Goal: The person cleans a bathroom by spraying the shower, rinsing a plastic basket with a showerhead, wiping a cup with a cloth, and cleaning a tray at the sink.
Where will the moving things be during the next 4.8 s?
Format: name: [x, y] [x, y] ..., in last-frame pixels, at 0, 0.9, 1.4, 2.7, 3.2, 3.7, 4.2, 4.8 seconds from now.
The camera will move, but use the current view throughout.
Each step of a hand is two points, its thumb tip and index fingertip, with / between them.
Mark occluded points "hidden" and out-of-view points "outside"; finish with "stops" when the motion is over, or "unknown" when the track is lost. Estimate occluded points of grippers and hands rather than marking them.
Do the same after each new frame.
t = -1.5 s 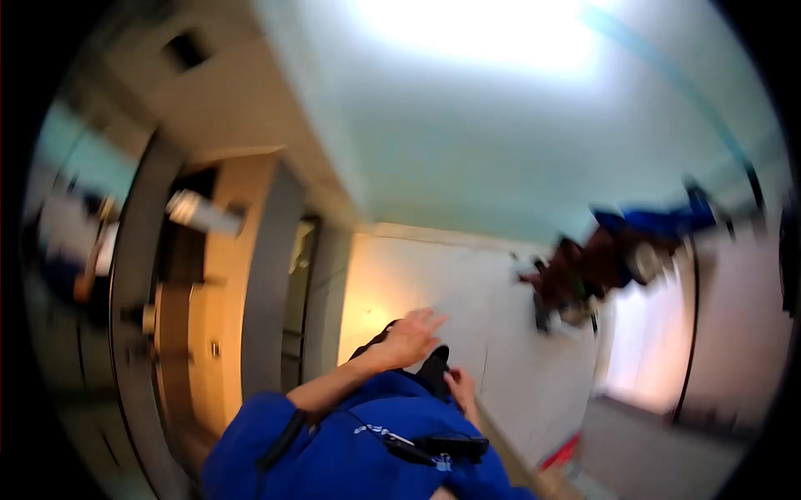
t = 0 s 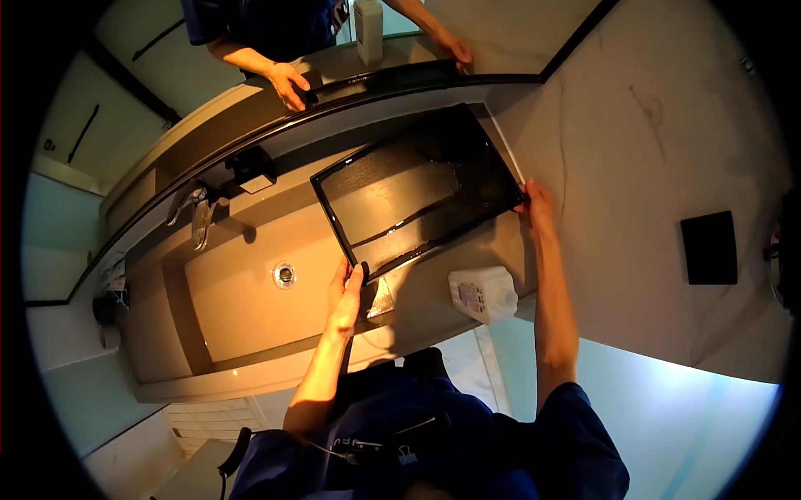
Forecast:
white plastic bottle: [482, 294] [482, 294] [482, 294] [482, 294] [482, 294] [482, 294] [497, 301] outside
left hand: [359, 265]/[349, 254] [350, 267]/[354, 256] [342, 262]/[348, 248] [326, 248]/[338, 244] [337, 246]/[350, 251] [368, 260]/[344, 239] [490, 328]/[498, 292] outside
right hand: [528, 177]/[519, 187] [529, 191]/[522, 187] [526, 203]/[518, 194] [523, 202]/[515, 196] [537, 192]/[528, 189] [534, 221]/[532, 222] [513, 407]/[510, 405] outside

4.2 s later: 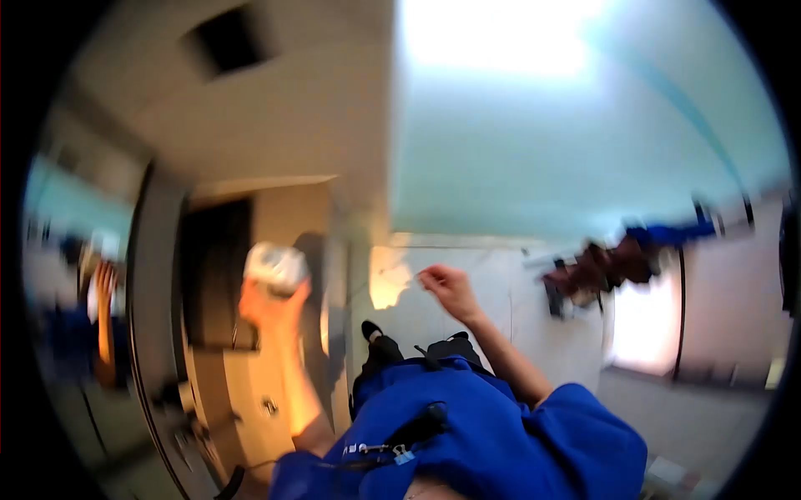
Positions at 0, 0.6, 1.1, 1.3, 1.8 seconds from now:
white plastic bottle: [275, 269] [619, 328] [627, 310] [614, 286] [583, 278]
left hand: [301, 281]/[262, 268] [612, 340]/[618, 317] [594, 326]/[594, 308] stops
right hand: [424, 276]/[423, 277] [631, 338]/[641, 335] [629, 313]/[631, 317] [615, 292]/[619, 291] [584, 280]/[587, 280]

